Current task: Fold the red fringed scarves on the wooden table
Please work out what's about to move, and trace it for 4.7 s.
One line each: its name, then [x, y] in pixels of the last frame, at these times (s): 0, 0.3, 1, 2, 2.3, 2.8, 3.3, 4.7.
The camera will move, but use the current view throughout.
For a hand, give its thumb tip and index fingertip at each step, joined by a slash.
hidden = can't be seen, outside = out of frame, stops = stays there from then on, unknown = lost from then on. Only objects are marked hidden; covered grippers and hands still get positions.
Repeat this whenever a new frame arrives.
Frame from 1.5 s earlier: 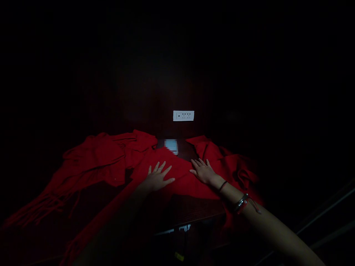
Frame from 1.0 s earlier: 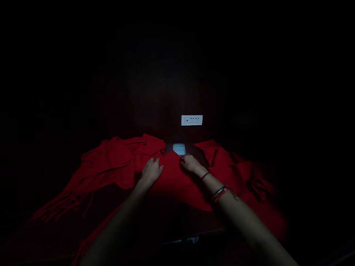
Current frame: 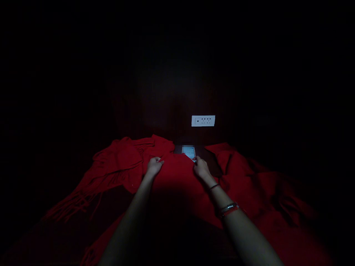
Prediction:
red fringed scarf: [184, 183] [184, 184] [181, 185] [175, 188] stops
left hand: [162, 161]/[162, 162] [160, 164]/[158, 161] [161, 168]/[157, 169] [150, 188]/[154, 172] [154, 187]/[156, 166] [151, 184]/[157, 167] [148, 187]/[151, 172] [154, 189]/[160, 178]
right hand: [197, 165]/[193, 160] [196, 166]/[193, 162] [185, 170]/[181, 169] [179, 173]/[176, 167] [177, 176]/[175, 172] [177, 176]/[175, 172] [176, 176]/[174, 172] [166, 154]/[162, 152]

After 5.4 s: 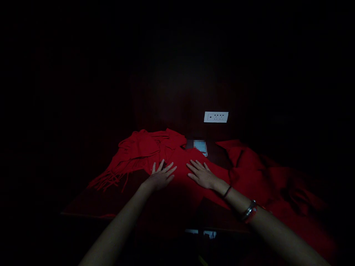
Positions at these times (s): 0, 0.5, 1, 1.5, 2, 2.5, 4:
red fringed scarf: [187, 182] [193, 177] [203, 178] [209, 180] [210, 180] [211, 180] [199, 178]
left hand: [172, 176]/[176, 167] [187, 178]/[189, 169] [198, 173]/[199, 163] [197, 174]/[195, 165] stops
right hand: [189, 174]/[187, 164] [198, 181]/[196, 171] [216, 176]/[214, 166] [263, 174]/[263, 175] [277, 170]/[272, 169] [298, 182]/[298, 182] [202, 173]/[201, 164]

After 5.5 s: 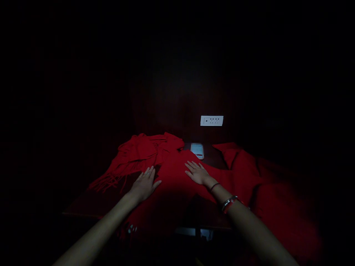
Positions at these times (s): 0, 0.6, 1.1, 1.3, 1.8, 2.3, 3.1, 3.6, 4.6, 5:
red fringed scarf: [186, 181] [186, 180] [189, 178] [189, 180] [187, 182] [188, 180] [192, 179] [194, 179] [196, 175] [196, 174]
left hand: [161, 180]/[155, 169] [174, 171]/[168, 162] [180, 171]/[177, 163] [180, 170]/[178, 163] [171, 181]/[174, 172] [173, 179]/[176, 172] [183, 176]/[186, 171] [187, 183]/[192, 177] [197, 191]/[197, 193] [196, 190]/[196, 191]
right hand: [185, 170]/[185, 163] [183, 170]/[184, 162] [187, 170]/[188, 162] [190, 176]/[190, 167] [185, 176]/[185, 168] [199, 179]/[199, 169] [215, 200]/[214, 201] [223, 195]/[217, 192] [216, 206]/[215, 202] [223, 200]/[219, 197]

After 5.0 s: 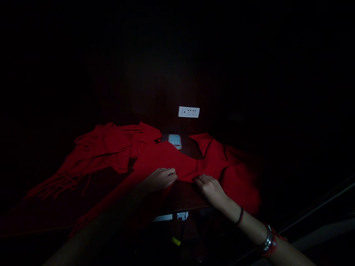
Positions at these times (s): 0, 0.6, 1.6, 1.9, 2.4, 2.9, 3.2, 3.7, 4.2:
left hand: [174, 179]/[174, 180] [174, 181]/[172, 183] [175, 190]/[184, 189] [179, 186]/[183, 185] [184, 184]/[184, 187] [184, 184]/[183, 187] [183, 185]/[183, 188] [183, 187]/[183, 190] [182, 180]/[185, 185]
right hand: [198, 184]/[194, 182] [230, 182]/[222, 176] [211, 197]/[201, 191] [200, 189]/[198, 191] [198, 187]/[199, 187] [196, 191]/[194, 190] [195, 188]/[195, 191] [196, 192]/[195, 194] [199, 185]/[196, 184]

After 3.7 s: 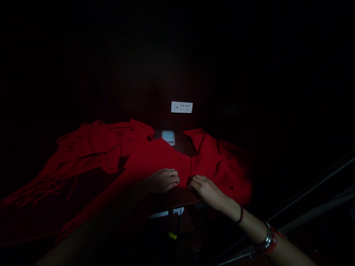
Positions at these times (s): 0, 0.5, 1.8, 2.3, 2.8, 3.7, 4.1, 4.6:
red fringed scarf: [171, 164] [170, 163] [179, 167] [180, 168] [180, 162] [181, 162] [183, 161] [184, 166]
left hand: [177, 183]/[178, 187] [176, 177]/[179, 181] [179, 171]/[175, 157] [178, 171]/[174, 158] [187, 184]/[195, 175] [186, 186]/[195, 177] [190, 175]/[196, 170] [192, 170]/[190, 159]
right hand: [191, 187]/[190, 189] [193, 180]/[190, 179] [218, 170]/[221, 161] [207, 179]/[206, 167] [222, 186]/[222, 189] [226, 191]/[223, 190] [213, 176]/[209, 167] [207, 168]/[210, 158]

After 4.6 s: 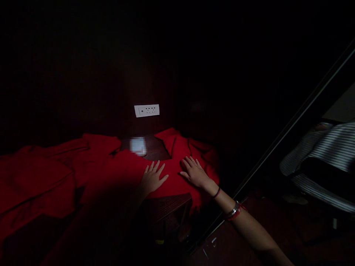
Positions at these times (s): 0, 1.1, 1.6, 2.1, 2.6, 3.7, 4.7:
red fringed scarf: [159, 174] [152, 176] [148, 177] [148, 176] [152, 176] [153, 176] [150, 172]
left hand: [167, 176]/[164, 165] [167, 175]/[162, 164] [166, 175]/[162, 164] [170, 169]/[171, 158] [150, 158]/[152, 159] [150, 163]/[148, 160] unknown
right hand: [180, 172]/[182, 160] [187, 148]/[187, 147] [201, 155]/[201, 154] [171, 161]/[171, 162] [193, 150]/[193, 150] [180, 145]/[177, 142] [179, 168]/[175, 166]

